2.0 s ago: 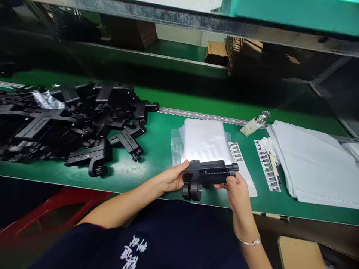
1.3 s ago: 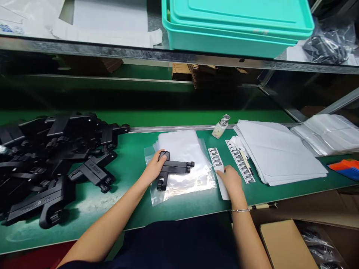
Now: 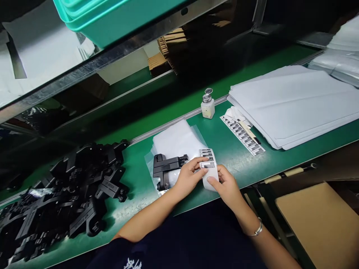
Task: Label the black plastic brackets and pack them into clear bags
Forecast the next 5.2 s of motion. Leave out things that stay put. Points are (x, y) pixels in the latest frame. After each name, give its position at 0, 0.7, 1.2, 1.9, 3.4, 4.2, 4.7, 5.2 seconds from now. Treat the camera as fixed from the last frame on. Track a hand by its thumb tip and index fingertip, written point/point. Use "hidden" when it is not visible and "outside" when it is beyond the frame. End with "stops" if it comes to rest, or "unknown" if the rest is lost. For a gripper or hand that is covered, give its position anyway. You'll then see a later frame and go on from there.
black plastic bracket: (167, 166) (167, 166) (165, 167) (171, 170) (171, 170) (174, 170) stops
white label backing strip: (209, 168) (224, 169) (205, 149) stops
small barcode label: (207, 164) (213, 149) (216, 139) (170, 171) (169, 171) (171, 171) stops
left hand: (208, 171)/(208, 161) (213, 174)/(218, 153) (152, 163)/(157, 154) (162, 172)/(165, 160) (160, 172)/(162, 160) (164, 181)/(170, 173) (166, 182)/(168, 167) (171, 184)/(172, 168)
right hand: (209, 177)/(209, 172) (238, 175)/(237, 176) (218, 147)/(219, 144) (172, 167)/(175, 172) (171, 167)/(174, 172) (186, 152)/(188, 157) (190, 159)/(190, 160) (178, 169)/(176, 166)

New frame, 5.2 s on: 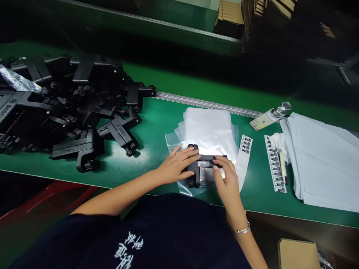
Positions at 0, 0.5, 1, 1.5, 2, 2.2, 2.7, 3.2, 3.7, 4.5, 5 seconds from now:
left hand: (192, 172)/(201, 157) (193, 172)/(201, 157) (194, 171)/(202, 158) (198, 173)/(206, 158) (200, 179)/(204, 158) (200, 179)/(204, 158) (200, 178)/(205, 158) (200, 178)/(204, 157) (200, 178)/(205, 157) (197, 178)/(203, 166) (198, 176)/(203, 162)
right hand: (216, 167)/(212, 162) (214, 167)/(208, 161) (213, 165)/(209, 163) (209, 170)/(207, 172) (210, 164)/(209, 168) stops

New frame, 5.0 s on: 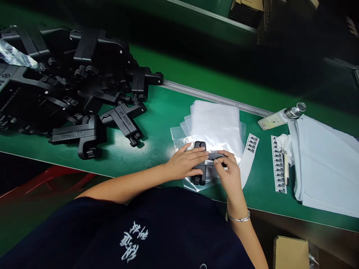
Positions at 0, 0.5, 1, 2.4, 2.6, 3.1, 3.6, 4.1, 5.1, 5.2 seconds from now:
black plastic bracket: (208, 159) (208, 159) (208, 159) (211, 160) (208, 160) (227, 165) (253, 188) (224, 190) (207, 162) (207, 160)
small barcode label: (209, 162) (210, 162) (209, 161) hidden (211, 163) (216, 172) (222, 183) (230, 197) hidden hidden
clear plastic bag: (202, 155) (202, 155) (202, 155) (202, 155) (202, 155) (200, 163) (202, 154) (206, 149) (171, 145) (174, 149)
left hand: (203, 173)/(209, 158) (203, 172)/(209, 157) (203, 172)/(209, 157) (205, 176)/(217, 163) (191, 173)/(203, 165) (192, 164)/(195, 164) (199, 172)/(197, 175) (193, 146)/(193, 149) (188, 158)/(184, 163) (189, 154)/(184, 159)
right hand: (216, 161)/(215, 166) (217, 159)/(215, 165) (217, 159)/(215, 164) (221, 166)/(220, 152) (222, 167)/(220, 153) (236, 177)/(246, 168) (252, 192)/(269, 189) (234, 202)/(240, 188) (218, 164)/(217, 161) (217, 161)/(217, 159)

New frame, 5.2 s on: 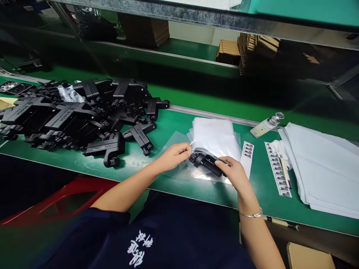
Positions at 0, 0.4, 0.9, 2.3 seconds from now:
black plastic bracket: (206, 163) (213, 164) (204, 184) (253, 223)
clear plastic bag: (178, 153) (180, 150) (217, 193) (244, 225)
left hand: (190, 154)/(186, 159) (214, 167)/(212, 172) (200, 187)/(212, 174) (254, 218)/(257, 201)
right hand: (215, 162)/(215, 162) (210, 169)/(213, 161) (206, 190)/(198, 180) (284, 214)/(264, 193)

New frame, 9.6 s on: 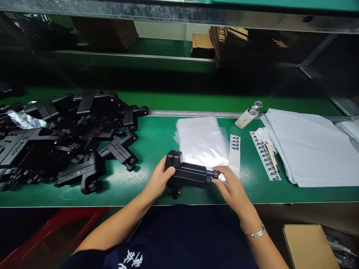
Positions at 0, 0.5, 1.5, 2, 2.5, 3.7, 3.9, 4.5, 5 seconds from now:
white label backing strip: (234, 158) (234, 158) (234, 158) (234, 158) (234, 158) (234, 158) (234, 161) (237, 168) (240, 186)
black plastic bracket: (186, 173) (190, 174) (185, 157) (212, 165) (212, 176) (180, 174) (172, 159) stops
left hand: (174, 167)/(177, 158) (180, 162)/(183, 158) (168, 148)/(181, 152) (202, 176)/(198, 142) (206, 163)/(210, 152) (179, 150)/(188, 152) (167, 144)/(169, 142) (224, 160)/(227, 152) (248, 171)/(247, 169)
right hand: (216, 177)/(212, 170) (216, 174)/(213, 178) (182, 186)/(188, 190) (225, 163)/(218, 161) (223, 174)/(214, 169) (197, 185)/(197, 165) (233, 174)/(232, 165) (236, 158)/(238, 160) (256, 175)/(254, 174)

